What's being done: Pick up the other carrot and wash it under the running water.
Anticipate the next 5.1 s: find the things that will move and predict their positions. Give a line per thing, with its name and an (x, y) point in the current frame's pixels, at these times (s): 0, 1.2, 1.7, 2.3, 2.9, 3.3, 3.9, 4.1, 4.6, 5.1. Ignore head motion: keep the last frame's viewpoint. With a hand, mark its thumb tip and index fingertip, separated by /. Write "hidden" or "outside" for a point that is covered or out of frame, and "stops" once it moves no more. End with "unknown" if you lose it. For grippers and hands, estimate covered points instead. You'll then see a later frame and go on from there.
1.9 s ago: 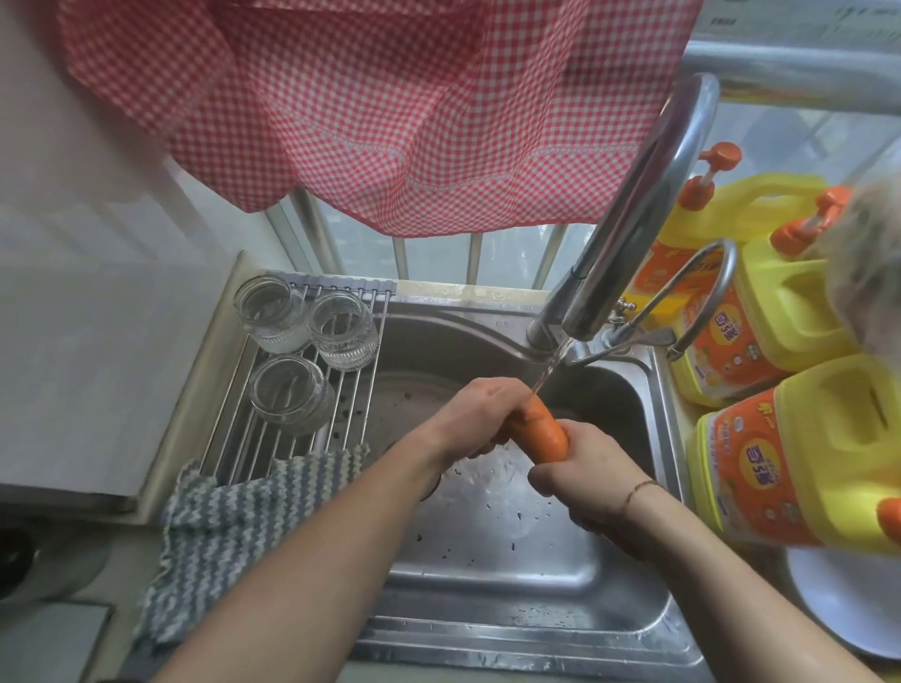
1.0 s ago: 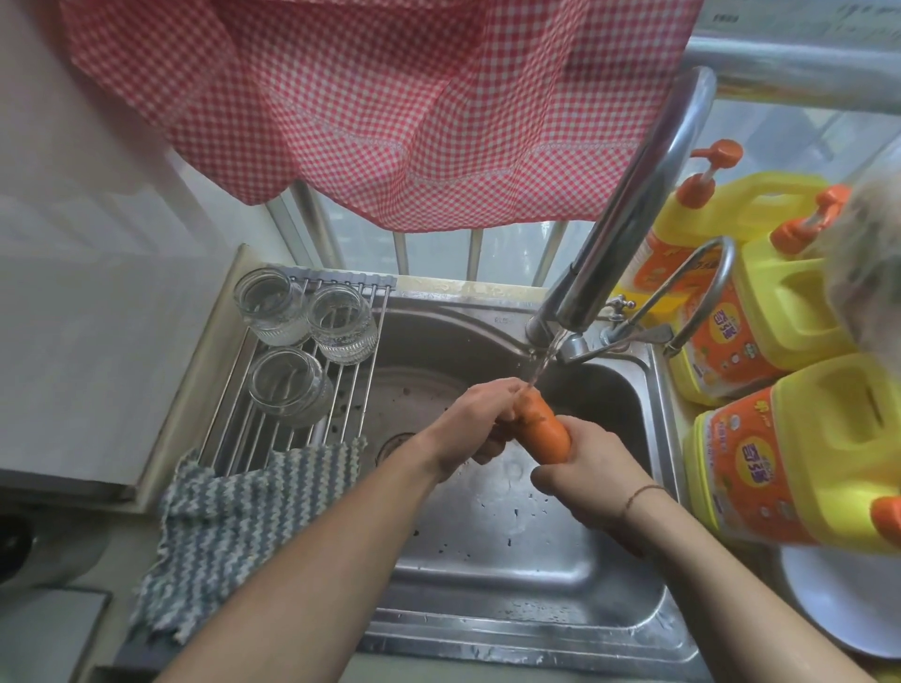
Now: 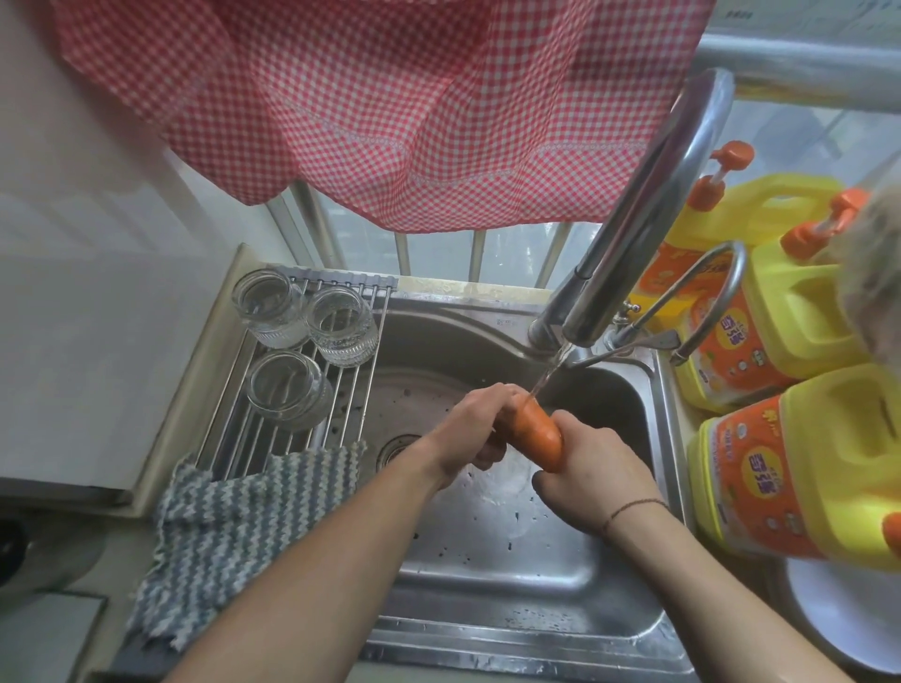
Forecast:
left hand: (521, 399)/(529, 424) (519, 408)/(526, 418) (513, 420)/(526, 418) (522, 421)/(512, 426) (513, 415)/(503, 432) (505, 420)/(496, 432) (503, 417)/(497, 428) (507, 414)/(498, 425) stops
right hand: (541, 471)/(543, 444) (536, 479)/(532, 450) (531, 476)/(524, 451) (533, 482)/(523, 458) (539, 496)/(528, 473) (539, 499)/(531, 476) (541, 501)/(535, 478) (538, 493)/(531, 472) (538, 501)/(534, 481) (536, 500)/(525, 475)

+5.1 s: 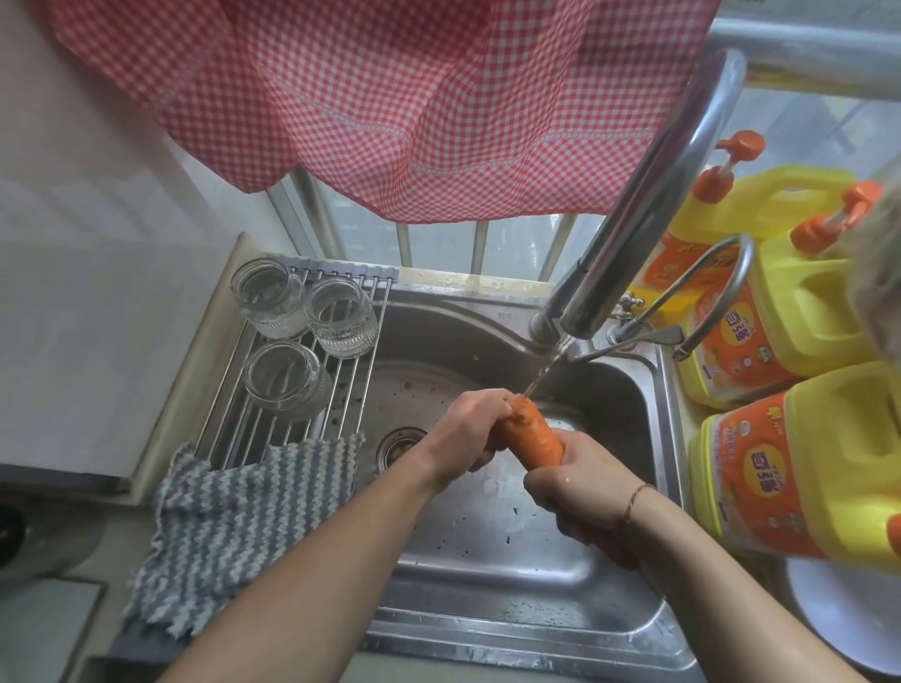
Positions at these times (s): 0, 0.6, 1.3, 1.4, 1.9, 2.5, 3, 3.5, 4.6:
left hand: (507, 405)/(497, 425) (510, 401)/(504, 424) (510, 402)/(499, 424) (510, 404)/(501, 425) (512, 411)/(500, 426) (512, 422)/(524, 430) (520, 429)/(522, 433) (501, 431)/(518, 436) (510, 424)/(533, 413)
right hand: (533, 495)/(523, 470) (539, 495)/(523, 468) (535, 496)/(520, 471) (536, 494)/(524, 473) (546, 507)/(531, 479) (544, 507)/(534, 480) (530, 501)/(527, 481) (536, 509)/(530, 488) (535, 486)/(523, 469)

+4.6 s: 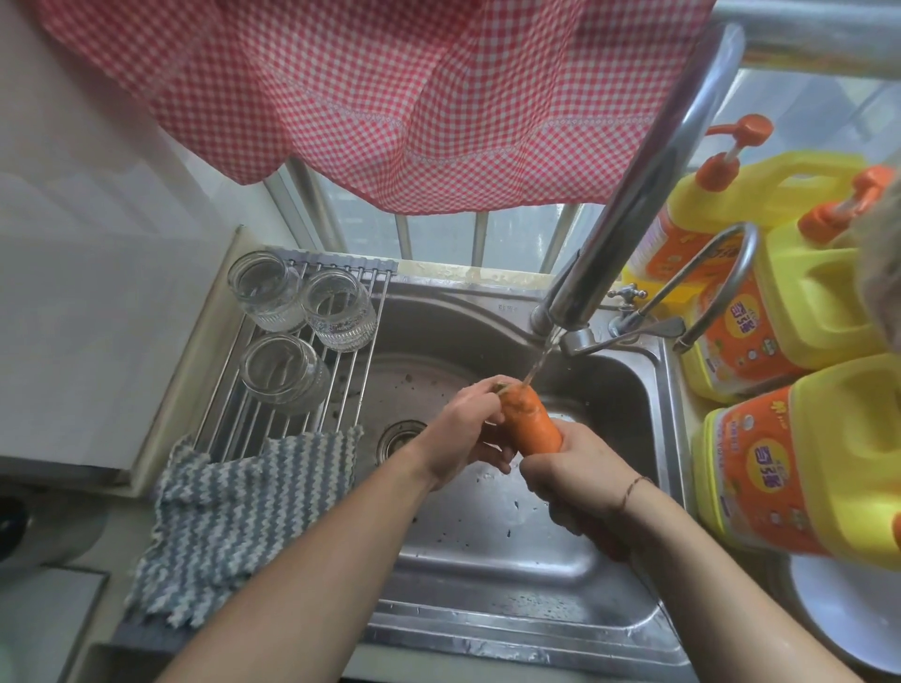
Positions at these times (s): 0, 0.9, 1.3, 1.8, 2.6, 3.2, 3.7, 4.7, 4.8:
large orange carrot: (541, 438) (538, 434) (549, 439) (548, 445) stops
left hand: (507, 417)/(531, 407) (529, 404)/(528, 397) (510, 409)/(528, 409) (511, 400)/(527, 411) (507, 419)/(528, 410) (503, 413)/(494, 426) (502, 411)/(499, 422) (496, 412)/(526, 405) (499, 409)/(526, 406)
right hand: (532, 480)/(520, 463) (529, 463)/(529, 442) (548, 487)/(532, 462) (543, 492)/(531, 469) (549, 499)/(537, 476) (542, 503)/(534, 483) (537, 495)/(529, 475) (544, 501)/(529, 473) (544, 499)/(532, 472)

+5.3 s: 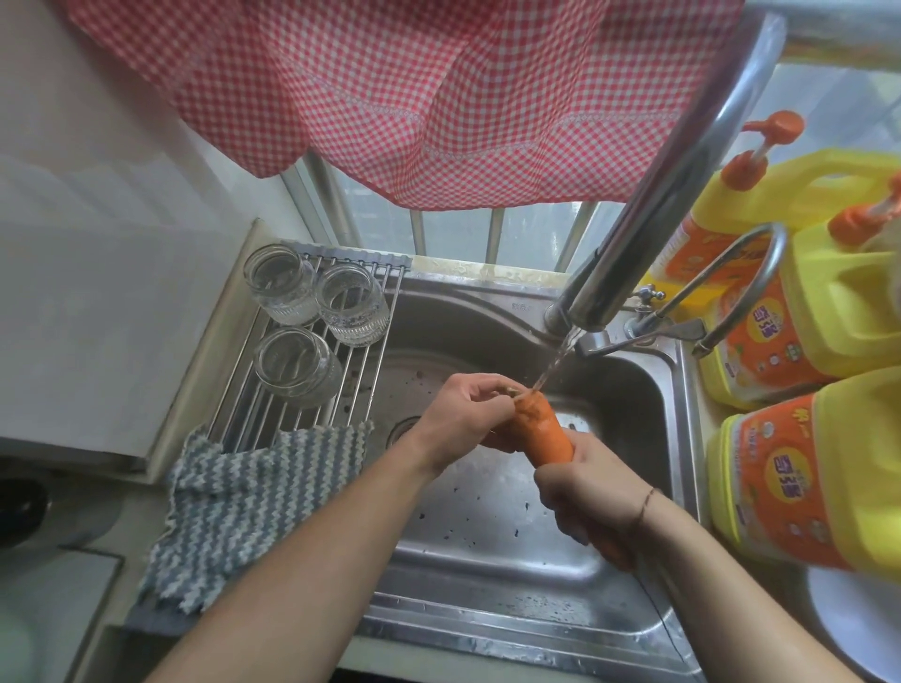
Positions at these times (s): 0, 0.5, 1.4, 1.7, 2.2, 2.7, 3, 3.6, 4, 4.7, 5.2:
large orange carrot: (553, 446) (559, 446) (558, 431) (555, 431) (557, 423) (554, 428) (548, 424) (551, 436) (527, 442) (560, 472) (525, 456)
left hand: (515, 406)/(534, 401) (520, 399)/(536, 397) (532, 394)/(541, 384) (537, 397)/(549, 383) (531, 400)/(556, 373) (525, 412)/(547, 377) (550, 391)/(530, 365) (548, 391)/(544, 355) (513, 352)/(536, 374) (516, 379)/(554, 394) (505, 380)/(526, 375)
right hand: (546, 495)/(530, 473) (552, 503)/(541, 474) (539, 459)/(540, 439) (540, 455)/(552, 440) (537, 449)/(545, 431) (537, 453)/(543, 438) (521, 436)/(544, 426) (530, 468)/(531, 446) (499, 475)/(510, 454) (545, 425)/(517, 466) (545, 381)/(542, 377)

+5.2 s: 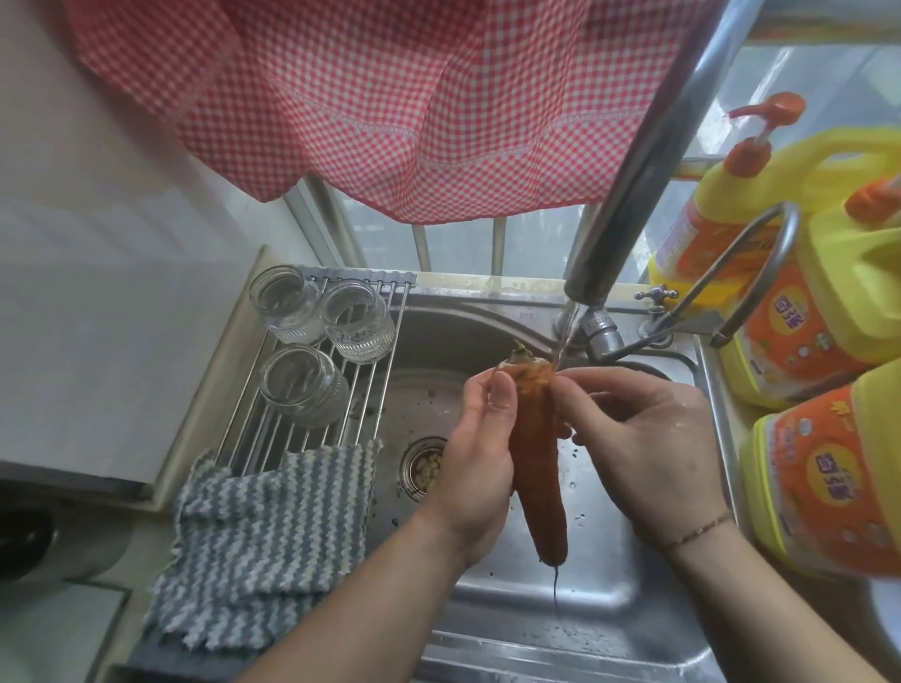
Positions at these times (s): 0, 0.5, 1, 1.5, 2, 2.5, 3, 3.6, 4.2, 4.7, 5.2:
left hand: (510, 382)/(534, 378) (518, 385)/(535, 371) (510, 378)/(532, 365) (517, 389)/(535, 380) (515, 387)/(537, 383) (513, 379)/(535, 373) (502, 382)/(526, 364) (506, 384)/(531, 368) (517, 382)/(534, 362) (514, 379)/(523, 354) (512, 378)/(521, 356)
right hand: (552, 379)/(548, 375) (542, 385)/(547, 421) (530, 375)/(535, 400) (537, 383)/(545, 417) (526, 400)/(541, 422) (525, 394)/(534, 410) (532, 393)/(534, 406) (534, 384)/(538, 405) (529, 383)/(542, 407) (527, 378)/(529, 398) (530, 375)/(532, 400)

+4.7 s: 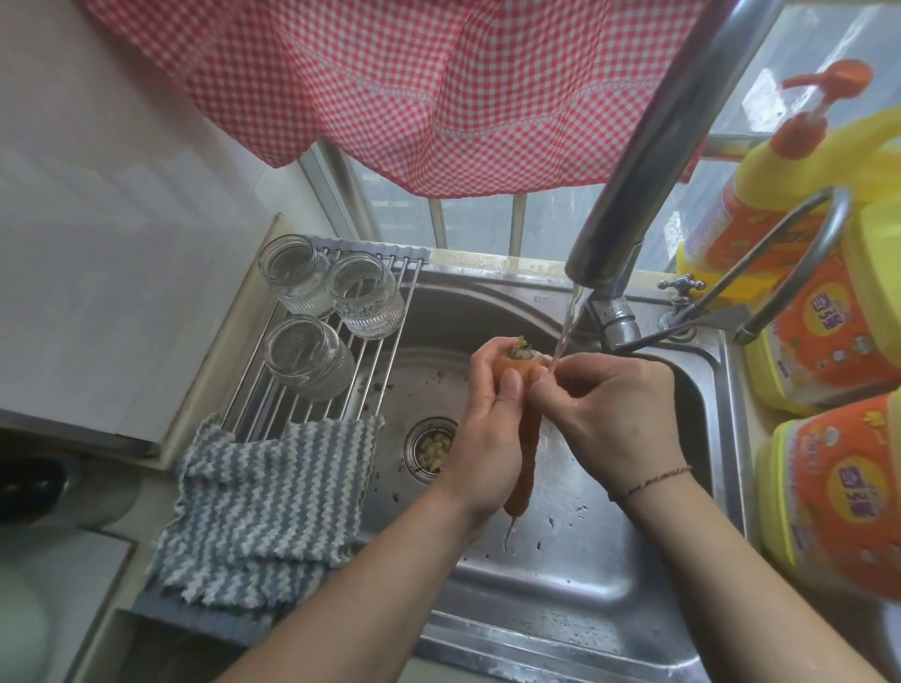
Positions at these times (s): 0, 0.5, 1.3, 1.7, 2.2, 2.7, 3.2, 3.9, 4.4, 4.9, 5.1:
large orange carrot: (528, 439) (528, 439) (533, 454) (525, 446) (522, 443) (516, 458) (509, 453) (511, 444) (509, 448) (511, 453) (511, 456)
left hand: (518, 365)/(530, 340) (515, 364)/(527, 341) (492, 372)/(522, 353) (507, 375)/(526, 351) (504, 372)/(524, 349) (481, 374)/(519, 363) (491, 375)/(530, 366) (495, 365)/(529, 357) (495, 367)/(529, 360) (485, 371)/(529, 368) (485, 369)/(532, 369)
right hand: (531, 365)/(531, 386) (534, 362)/(535, 388) (523, 371)/(545, 400) (530, 375)/(535, 391) (528, 371)/(544, 395) (518, 384)/(533, 394) (525, 379)/(542, 398) (524, 380)/(540, 395) (531, 382)/(542, 399) (522, 384)/(541, 397) (530, 379)/(544, 396)

